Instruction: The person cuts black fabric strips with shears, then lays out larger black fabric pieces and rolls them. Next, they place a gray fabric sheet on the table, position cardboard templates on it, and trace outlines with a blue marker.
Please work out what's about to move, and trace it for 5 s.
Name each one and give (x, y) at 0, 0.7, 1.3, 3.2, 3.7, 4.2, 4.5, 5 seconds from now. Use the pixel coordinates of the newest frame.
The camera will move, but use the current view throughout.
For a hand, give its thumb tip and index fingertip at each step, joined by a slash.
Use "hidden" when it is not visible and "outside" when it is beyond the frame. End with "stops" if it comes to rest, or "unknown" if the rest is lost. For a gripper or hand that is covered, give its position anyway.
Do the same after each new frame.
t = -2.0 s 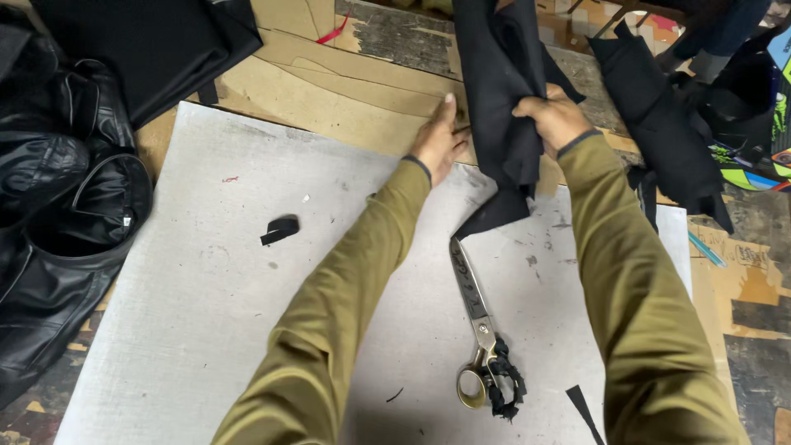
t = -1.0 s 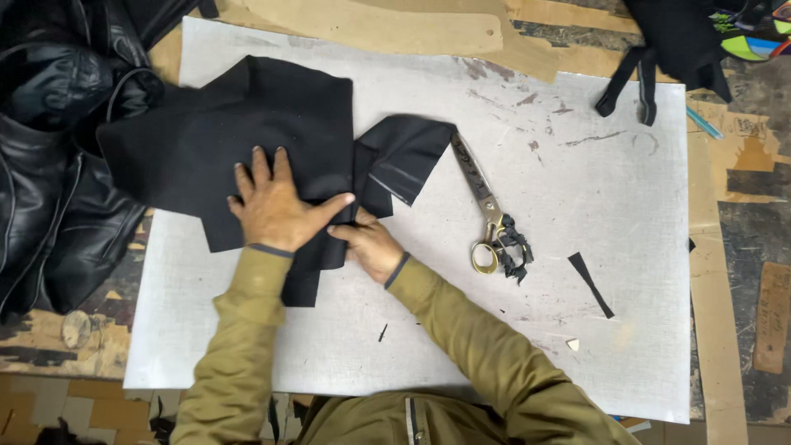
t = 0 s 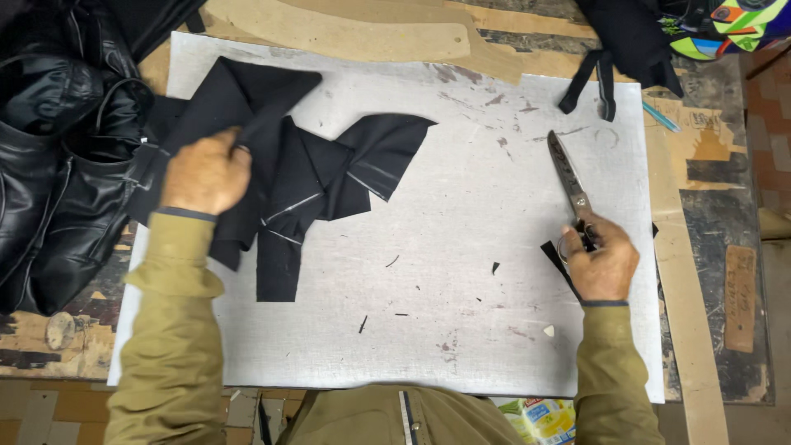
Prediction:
large black trouser panel: (241, 130) (463, 241) (465, 255) (492, 369) (502, 220) (437, 167) stops
medium black fabric piece: (386, 148) (386, 148) (386, 148) (386, 148) (386, 148) (348, 94) (460, 265) (490, 268)
left hand: (247, 144)/(240, 125) (416, 244)/(405, 211) (448, 172)/(444, 155) (423, 256)/(410, 238) unknown
right hand: (568, 236)/(584, 216) (518, 307)/(505, 283) (587, 330)/(600, 315) outside (522, 410)/(521, 393) (493, 334)/(492, 326) (485, 294)/(480, 271) (585, 280)/(585, 268)

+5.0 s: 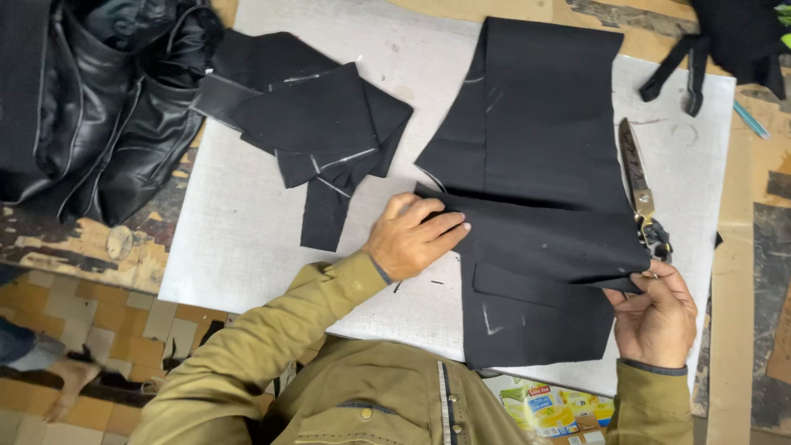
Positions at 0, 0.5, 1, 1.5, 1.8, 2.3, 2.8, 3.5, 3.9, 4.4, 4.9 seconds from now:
large black trouser panel: (272, 59) (272, 59) (272, 59) (272, 59) (272, 59) (272, 59) (258, 98) (248, 130) (372, 238) (409, 246) (428, 241)
medium black fabric piece: (544, 247) (419, 210) (419, 210) (419, 210) (419, 210) (419, 210) hidden hidden hidden hidden hidden
chalk-marked black pocket pieces: (315, 121) (315, 121) (423, 173) (501, 237) (501, 237) (501, 237) (501, 237) (501, 237) (501, 237) hidden hidden
black fabric piece with curved chalk line: (225, 99) (225, 99) (225, 99) (255, 114) (274, 150) (484, 249) (329, 227) stops
left hand: (442, 235)/(457, 226) (280, 190)/(265, 163) (251, 164)/(220, 151) (204, 94)/(180, 72) (306, 198)/(312, 185) (422, 234)/(412, 206) (382, 385)/(398, 388) (262, 210)/(290, 191) (378, 248)/(392, 235) (344, 245)/(327, 208) (348, 248)/(353, 235)
right hand: (640, 276)/(643, 264) (403, 170)/(413, 144) (483, 185)/(479, 168) (466, 233)/(485, 209) (362, 225)/(388, 163) (532, 255)/(546, 232) (287, 81)/(311, 40) (354, 166)/(351, 139) (383, 271)/(403, 249) (461, 270)/(482, 247) (414, 257)/(415, 242)

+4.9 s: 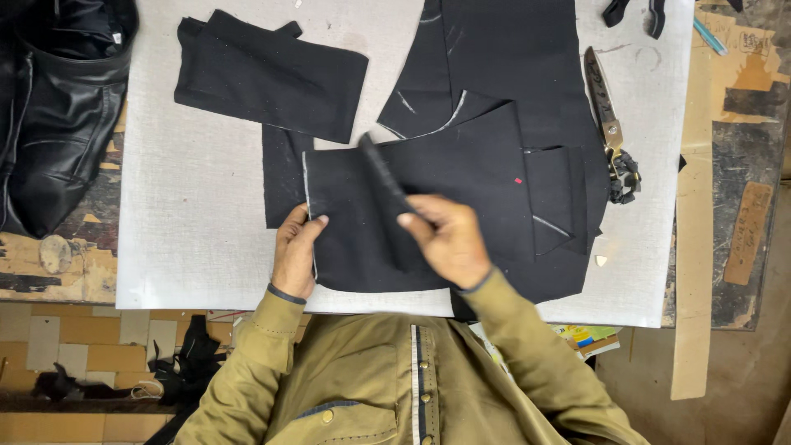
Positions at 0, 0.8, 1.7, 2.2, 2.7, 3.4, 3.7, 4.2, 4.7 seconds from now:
large black trouser panel: (414, 198) (492, 202) (465, 213) (610, 179) (527, 116) (493, 75) stops
folded black fabric rectangle: (272, 80) (272, 80) (272, 80) (272, 80) (272, 80) (284, 67) (315, 36) (587, 138) (541, 171)
narrow black fabric rectangle: (283, 173) (283, 173) (283, 173) (283, 173) (283, 173) (283, 173) (283, 173) (291, 127) (422, 231)
left hand: (327, 219)/(331, 205) (340, 223)/(336, 205) (363, 215)/(355, 200) (482, 312)/(483, 290) (531, 275)/(528, 276) (424, 213)/(422, 202) (283, 146)/(248, 122) (289, 117)/(258, 90) (392, 245)/(389, 200)
right hand: (400, 218)/(399, 202) (547, 210)/(562, 190) (624, 192)/(648, 187) outside outside (365, 69)/(396, 52) (379, 27)/(391, 33) (560, 139)/(578, 114) (439, 205)/(445, 171)

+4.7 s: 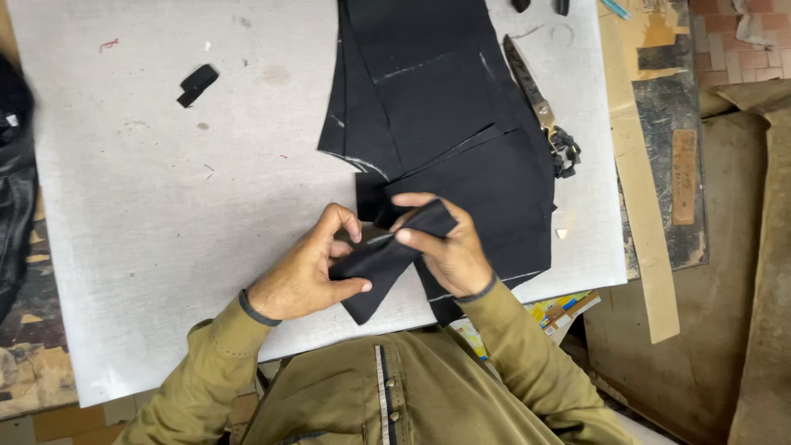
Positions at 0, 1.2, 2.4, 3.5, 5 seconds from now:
large black trouser panel: (336, 130) (355, 128) (371, 101) (419, 23) outside
large black trouser panel: (433, 87) (479, 85) (466, 19) outside hidden
narrow black fabric rectangle: (393, 260) (491, 175) hidden hidden hidden
left hand: (365, 283)/(352, 240) (469, 215)/(456, 208) (481, 120)/(447, 122) (430, 92)/(410, 71) outside
right hand: (403, 233)/(401, 197) (514, 246)/(521, 214) (486, 122)/(489, 92) (429, 60)/outside outside

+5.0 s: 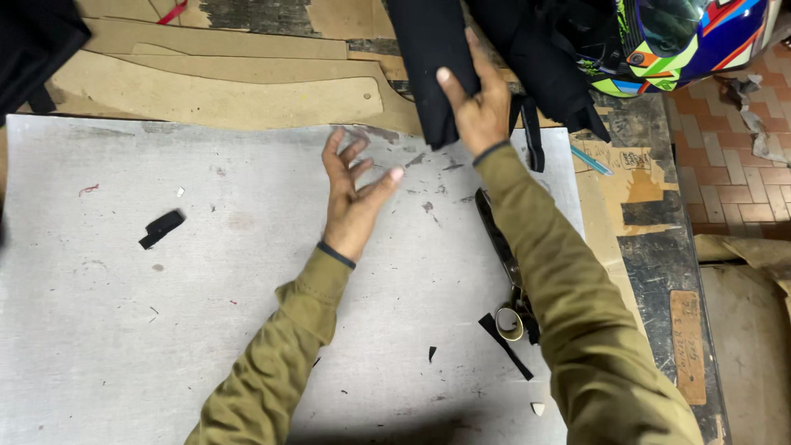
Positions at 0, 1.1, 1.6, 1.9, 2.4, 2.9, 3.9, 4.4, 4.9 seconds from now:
large black trouser panel: (433, 56) (395, 72) (395, 72) (395, 72) (395, 72) hidden hidden hidden hidden
long black fabric strips: (531, 130) (502, 137) outside (373, 63) hidden hidden hidden hidden hidden
small folded black fabric scrap: (162, 227) (162, 227) (162, 227) (162, 227) (150, 237) (261, 332) hidden hidden hidden
thin tapered black fabric scrap: (506, 346) (506, 346) (506, 346) (506, 346) (506, 346) (481, 346) outside hidden hidden
left hand: (396, 172)/(338, 128) (312, 287)/(273, 255) (310, 287)/(275, 255) (304, 288)/(271, 258) (126, 266)/(122, 261) (263, 388)/(268, 406) outside/(280, 388) outside outside
right hand: (431, 60)/(465, 9) (489, 96)/(501, 87) outside (362, 57)/(347, 45) outside (494, 412)/(490, 400) outside outside outside

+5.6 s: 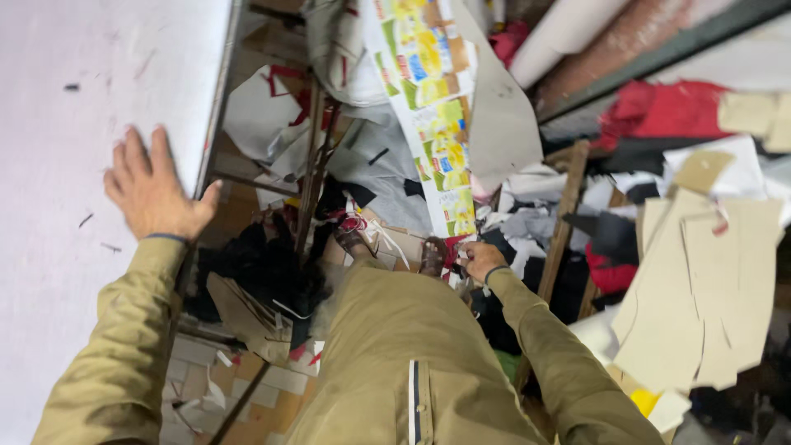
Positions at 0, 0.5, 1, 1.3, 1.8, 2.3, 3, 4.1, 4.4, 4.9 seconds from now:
gray fabric sheet: (377, 167) (377, 167) (363, 166) (364, 172) (388, 117) (124, 184) (151, 169) (246, 15) outside (435, 42)
left hand: (221, 188)/(156, 128) (208, 164)/(151, 116) (192, 177)/(135, 137) (196, 168)/(139, 106) (175, 217)/(157, 147) outside outside outside outside (268, 215)/(287, 208)
right hand: (451, 260)/(456, 244) (353, 119)/(355, 95) (339, 96)/(351, 99) (342, 168)/(319, 152) (193, 233)/(117, 247) outside (147, 223)/(58, 100) unknown

